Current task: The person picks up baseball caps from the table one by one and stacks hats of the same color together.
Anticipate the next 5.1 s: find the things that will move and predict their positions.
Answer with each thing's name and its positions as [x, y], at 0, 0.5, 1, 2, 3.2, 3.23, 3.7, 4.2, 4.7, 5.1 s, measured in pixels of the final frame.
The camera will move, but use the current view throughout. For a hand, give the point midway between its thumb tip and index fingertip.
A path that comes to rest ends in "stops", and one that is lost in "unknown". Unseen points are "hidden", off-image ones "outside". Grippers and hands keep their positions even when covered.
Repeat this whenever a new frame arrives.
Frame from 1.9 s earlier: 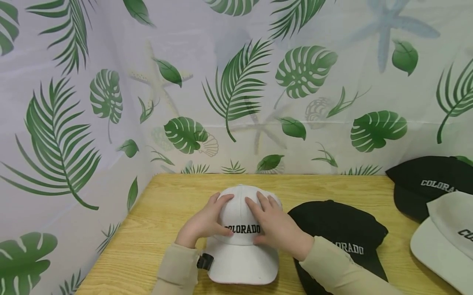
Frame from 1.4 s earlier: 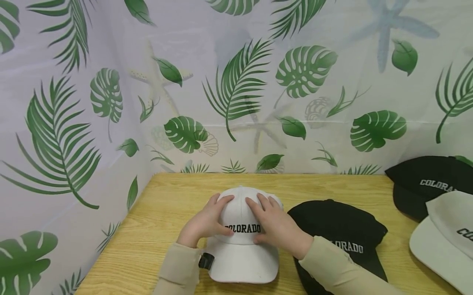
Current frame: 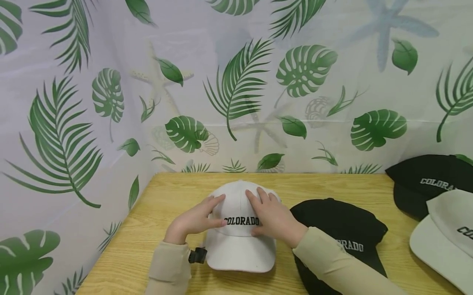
white Colorado baseball cap: [447, 237] [447, 237] [447, 237] [447, 237] hidden hidden hidden [440, 200] [412, 184] [355, 174]
right hand: [255, 207] [262, 205] [291, 199] [368, 203] unknown

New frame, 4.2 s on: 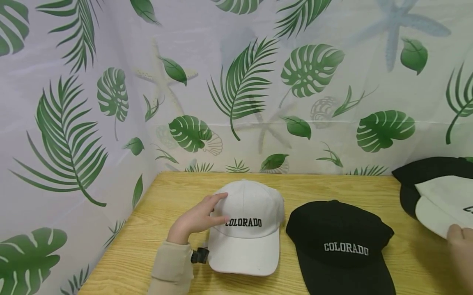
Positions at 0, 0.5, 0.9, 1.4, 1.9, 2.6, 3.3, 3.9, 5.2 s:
white Colorado baseball cap: [451, 206] [425, 193] [367, 189] [320, 205] [284, 211] [251, 214] [247, 227] stops
left hand: [236, 201] [237, 201] [237, 201] [237, 201] [236, 200] [222, 194] [221, 203] [220, 205] [227, 192]
right hand: [451, 223] [409, 209] [354, 212] [303, 217] [279, 222] [251, 230] [259, 252] stops

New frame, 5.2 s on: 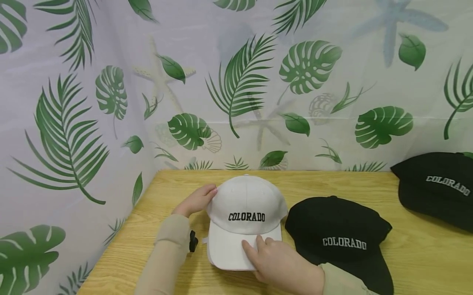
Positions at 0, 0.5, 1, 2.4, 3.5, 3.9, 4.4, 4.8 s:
left hand: [226, 189] [226, 189] [225, 188] [244, 180] [249, 199] [246, 201] [244, 235] [243, 242]
right hand: [255, 248] [252, 246] [254, 243] [256, 247] [260, 205] [260, 207] [261, 243] [260, 248]

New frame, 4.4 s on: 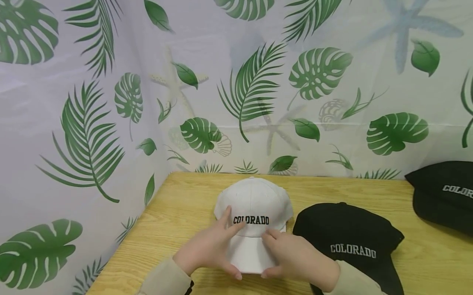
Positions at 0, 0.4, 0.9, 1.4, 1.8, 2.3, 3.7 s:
left hand: [251, 238] [251, 244] [252, 241] [269, 232] [287, 229] [288, 229] [291, 233]
right hand: [268, 247] [267, 251] [268, 247] [294, 238] [315, 232] [346, 220] [433, 208]

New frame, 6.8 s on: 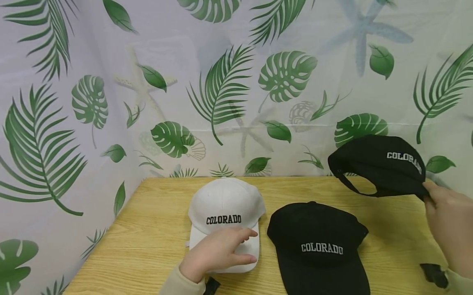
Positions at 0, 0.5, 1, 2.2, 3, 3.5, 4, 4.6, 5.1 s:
black Colorado baseball cap: [384, 167] hidden hidden [324, 240] [319, 246] stops

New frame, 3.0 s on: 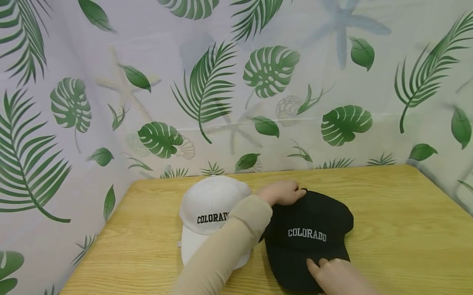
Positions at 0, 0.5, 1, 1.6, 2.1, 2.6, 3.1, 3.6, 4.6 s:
left hand: [302, 190] [302, 182] [302, 180] [298, 180] [291, 182] [293, 183] [295, 185] [296, 189] [295, 184]
right hand: [313, 269] [314, 276] [311, 276] [327, 222] [328, 196] [333, 196] [332, 199] [333, 198] [318, 204]

